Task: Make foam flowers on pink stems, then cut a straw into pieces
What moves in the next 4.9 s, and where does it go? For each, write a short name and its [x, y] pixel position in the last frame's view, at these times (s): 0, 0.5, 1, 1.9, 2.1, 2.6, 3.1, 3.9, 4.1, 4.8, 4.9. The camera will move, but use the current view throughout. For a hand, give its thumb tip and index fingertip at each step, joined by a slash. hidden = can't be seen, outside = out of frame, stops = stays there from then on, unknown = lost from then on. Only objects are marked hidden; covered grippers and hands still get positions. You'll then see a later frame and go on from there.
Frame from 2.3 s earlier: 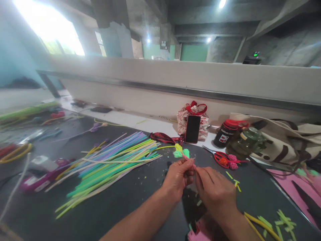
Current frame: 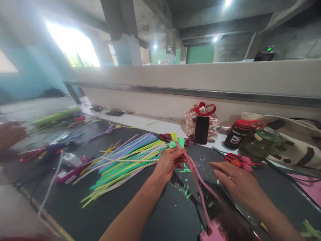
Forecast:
yellow and green flower bunch on twisted pink stems: [190, 161] [199, 165] [198, 164] [200, 168] [200, 167] [199, 167] [201, 168] stops
left hand: [184, 150]/[185, 152] [196, 160]/[199, 163] [197, 161]/[198, 162] [199, 171]/[199, 169] [199, 171]/[200, 168] [199, 162]/[199, 166] [203, 167]/[202, 172] [202, 171]/[200, 172] [203, 171]/[200, 173] [203, 166]/[202, 165] [200, 164]/[201, 162]
right hand: [215, 172]/[210, 169] [202, 171]/[200, 176] [207, 175]/[203, 175] [203, 172]/[206, 184] [202, 174]/[202, 181] [201, 173]/[202, 182] [203, 172]/[203, 182] [205, 172]/[205, 180] [204, 173]/[205, 183] [206, 179]/[204, 176] [207, 177]/[203, 175]

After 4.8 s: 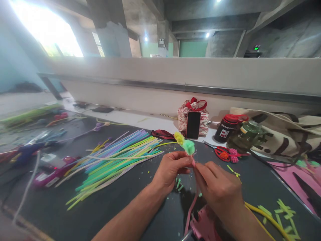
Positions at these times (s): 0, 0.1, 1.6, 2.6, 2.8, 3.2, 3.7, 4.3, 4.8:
left hand: [193, 159]/[193, 159] [190, 157]/[191, 156] [195, 166]/[194, 161] [196, 167]/[196, 163] [192, 160]/[194, 158] [190, 158]/[194, 159] [193, 162]/[192, 162] [191, 160]/[191, 163] [187, 154]/[187, 157]
right hand: [196, 171]/[194, 169] [197, 170]/[193, 168] [198, 164]/[199, 170] [196, 167]/[196, 175] [196, 170]/[193, 171] [187, 172]/[188, 177] [196, 167]/[195, 171] [192, 169]/[193, 173] [194, 169]/[192, 167]

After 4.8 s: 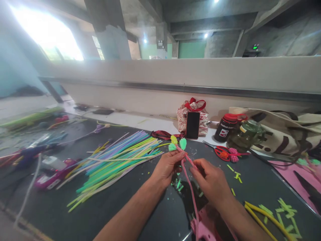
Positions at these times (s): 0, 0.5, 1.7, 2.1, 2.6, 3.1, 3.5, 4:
yellow and green flower bunch on twisted pink stems: [187, 159] [186, 159] [181, 154] [184, 158] [186, 161] [186, 157] [184, 158] [181, 157]
left hand: [186, 154]/[186, 157] [186, 155]/[186, 157] [176, 146]/[175, 149] [182, 150]/[181, 157] [187, 156]/[186, 163] [184, 151]/[182, 154] [183, 151]/[184, 155] [184, 155]/[186, 151]
right hand: [193, 169]/[191, 167] [194, 166]/[193, 176] [211, 157]/[210, 152] [200, 177]/[200, 167] [196, 165]/[199, 174] [191, 169]/[188, 177] [205, 161]/[206, 168] [188, 181]/[191, 191]

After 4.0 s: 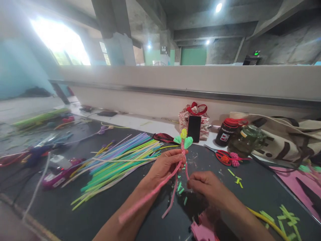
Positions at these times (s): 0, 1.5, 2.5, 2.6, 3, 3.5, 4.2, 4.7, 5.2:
yellow and green flower bunch on twisted pink stems: [183, 159] [202, 172] [198, 167] [197, 167] [196, 171] [181, 170] [191, 168] [193, 166] [195, 172]
green flower on a pink stem: hidden hidden [201, 194] [202, 193] [199, 191] [195, 190] [186, 203] stops
left hand: [186, 157]/[187, 153] [197, 169]/[198, 169] [199, 167]/[196, 175] [198, 166]/[196, 168] [197, 166]/[194, 165] [187, 156]/[188, 157] [187, 156]/[188, 159] [193, 161]/[191, 164] [193, 165]/[192, 167]
right hand: [189, 183]/[192, 193] [201, 167]/[199, 167] [197, 166]/[203, 172] [195, 168]/[201, 174] [197, 166]/[201, 171] [198, 167]/[203, 175] [189, 178]/[186, 175] [197, 171]/[193, 171] [190, 176]/[192, 183]

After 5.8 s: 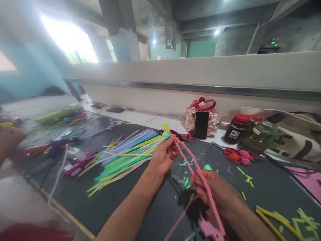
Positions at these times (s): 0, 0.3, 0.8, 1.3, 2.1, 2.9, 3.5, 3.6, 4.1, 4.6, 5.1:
yellow and green flower bunch on twisted pink stems: [187, 154] [186, 158] [207, 174] [207, 173] [205, 175] [204, 170] [203, 172] [204, 174] stops
left hand: [176, 138]/[175, 138] [182, 140]/[182, 144] [210, 169]/[206, 164] [207, 165]/[205, 169] [203, 161]/[199, 163] [198, 154]/[195, 158] [200, 156]/[197, 159] [202, 158]/[199, 161] [204, 162]/[200, 161] [205, 160]/[202, 165] [203, 159]/[199, 162]
right hand: [193, 175]/[192, 187] [209, 164]/[205, 158] [206, 162]/[203, 159] [206, 162]/[204, 162] [207, 168]/[203, 168] [201, 166]/[203, 170] [203, 161]/[201, 164] [203, 162]/[202, 161] [202, 165]/[201, 167] [203, 166]/[200, 169] [201, 166]/[199, 164]

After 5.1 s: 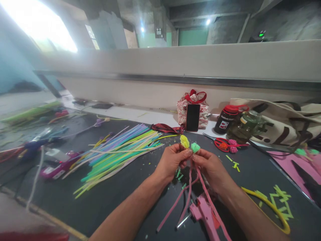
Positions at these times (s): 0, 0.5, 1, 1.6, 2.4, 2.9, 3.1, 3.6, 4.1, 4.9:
yellow and green flower bunch on twisted pink stems: [194, 167] [195, 167] [193, 167] [194, 162] [196, 162] [196, 160] [195, 162] [197, 165] [197, 163] [194, 162]
left hand: [193, 150]/[189, 154] [196, 152]/[192, 156] [192, 149]/[189, 153] [192, 151]/[193, 153] [196, 158]/[194, 154] [196, 154]/[194, 157] [194, 152]/[193, 158] [196, 158]/[193, 161] [198, 159]/[192, 159] [193, 152]/[190, 151]
right hand: [191, 157]/[189, 156] [192, 158]/[191, 161] [191, 159]/[193, 163] [193, 155]/[192, 154] [195, 154]/[197, 157] [196, 155]/[194, 155] [196, 156]/[193, 154] [195, 157]/[192, 155] [196, 157]/[194, 154] [192, 162]/[190, 156]

